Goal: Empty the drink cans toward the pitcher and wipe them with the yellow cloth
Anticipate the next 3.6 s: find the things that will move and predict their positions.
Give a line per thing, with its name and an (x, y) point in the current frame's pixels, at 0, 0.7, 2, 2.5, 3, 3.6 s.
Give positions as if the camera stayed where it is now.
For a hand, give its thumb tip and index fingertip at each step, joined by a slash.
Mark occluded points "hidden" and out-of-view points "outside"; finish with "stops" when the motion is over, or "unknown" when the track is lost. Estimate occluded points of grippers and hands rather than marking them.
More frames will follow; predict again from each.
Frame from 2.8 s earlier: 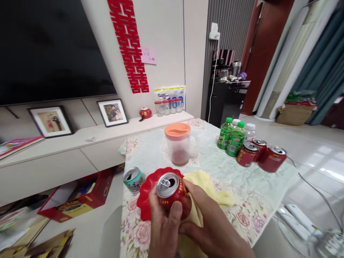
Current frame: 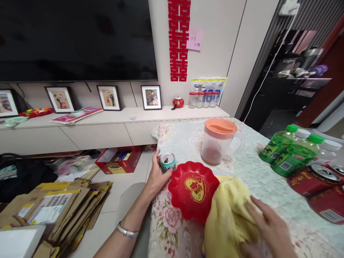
teal drink can: (168, 164) (191, 165) (191, 170) (193, 167) stops
yellow cloth: (230, 215) (241, 208) stops
clear pitcher with orange lid: (218, 141) (218, 141) (219, 139) (229, 141) (225, 154) (219, 157)
left hand: (173, 168)/(160, 150) (194, 174)/(192, 156) (192, 180)/(194, 158) (198, 178)/(194, 160) (194, 177)/(194, 160) (199, 177)/(194, 161)
right hand: (247, 235)/(244, 209) (209, 214)/(205, 209) (237, 131)/(242, 139) (247, 124)/(260, 132) (238, 139)/(246, 141) (228, 144)/(237, 146)

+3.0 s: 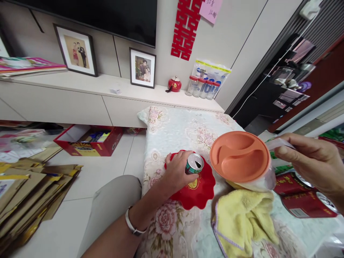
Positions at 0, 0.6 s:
right hand: (274, 149)/(268, 149) (259, 153)/(257, 152)

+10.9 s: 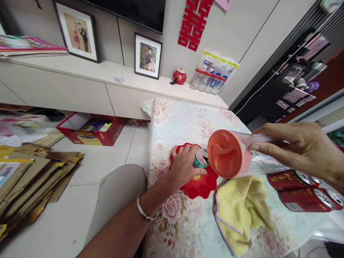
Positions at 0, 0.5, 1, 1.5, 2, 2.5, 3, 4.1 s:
right hand: (252, 147)/(252, 145) (249, 147)/(249, 145) (249, 149)/(252, 147) (249, 150)/(252, 147) (250, 152)/(252, 148) (251, 152)/(253, 150) (247, 151)/(253, 151) (248, 155)/(255, 154)

